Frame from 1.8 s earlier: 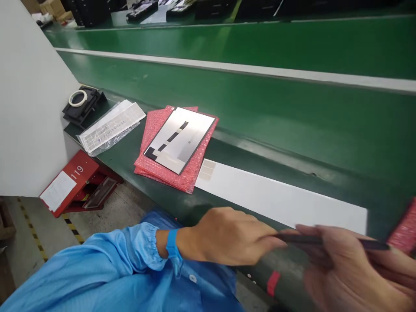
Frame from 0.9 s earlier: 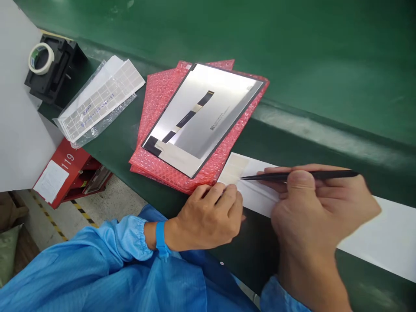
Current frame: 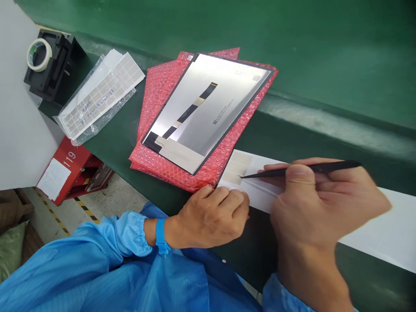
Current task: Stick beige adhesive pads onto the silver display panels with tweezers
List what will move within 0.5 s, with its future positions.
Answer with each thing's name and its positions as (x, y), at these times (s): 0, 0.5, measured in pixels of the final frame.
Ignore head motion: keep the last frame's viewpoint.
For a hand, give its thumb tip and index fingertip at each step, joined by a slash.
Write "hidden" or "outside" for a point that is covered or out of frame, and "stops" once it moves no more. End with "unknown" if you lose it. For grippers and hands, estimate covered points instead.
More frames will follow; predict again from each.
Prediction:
black tweezers: (301, 170) (324, 174)
beige adhesive pad: (234, 178) (259, 183)
left hand: (245, 213)/(240, 196) (241, 208)/(235, 189)
right hand: (291, 170)/(289, 170) (334, 167)/(332, 170)

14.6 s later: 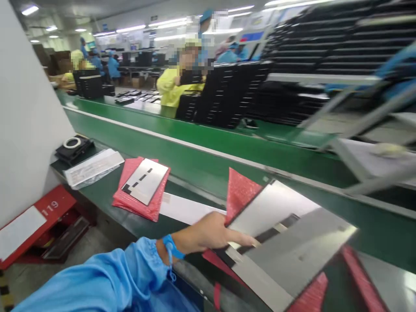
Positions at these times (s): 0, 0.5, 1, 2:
black tweezers: hidden hidden (276, 243) (213, 209)
beige adhesive pad: (234, 255) (168, 217) (131, 195) (131, 195)
silver display panel: (286, 243) (151, 184) stops
pink bubble wrap sleeve: (266, 243) (147, 188) (150, 190) (150, 190)
long white backing sheet: (198, 213) (198, 213) (228, 241) (226, 228)
left hand: (257, 243)/(238, 238) (152, 183)/(149, 179) (208, 240)/(208, 238) (192, 224)/(191, 211)

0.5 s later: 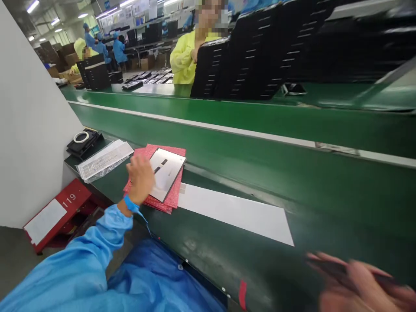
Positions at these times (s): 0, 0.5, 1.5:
black tweezers: hidden (328, 240) (238, 198)
beige adhesive pad: (183, 208) (142, 186) (142, 186)
long white backing sheet: (234, 211) (256, 234) (254, 220)
left hand: (162, 172)/(159, 169) (231, 232)/(231, 230) (211, 215)/(209, 201)

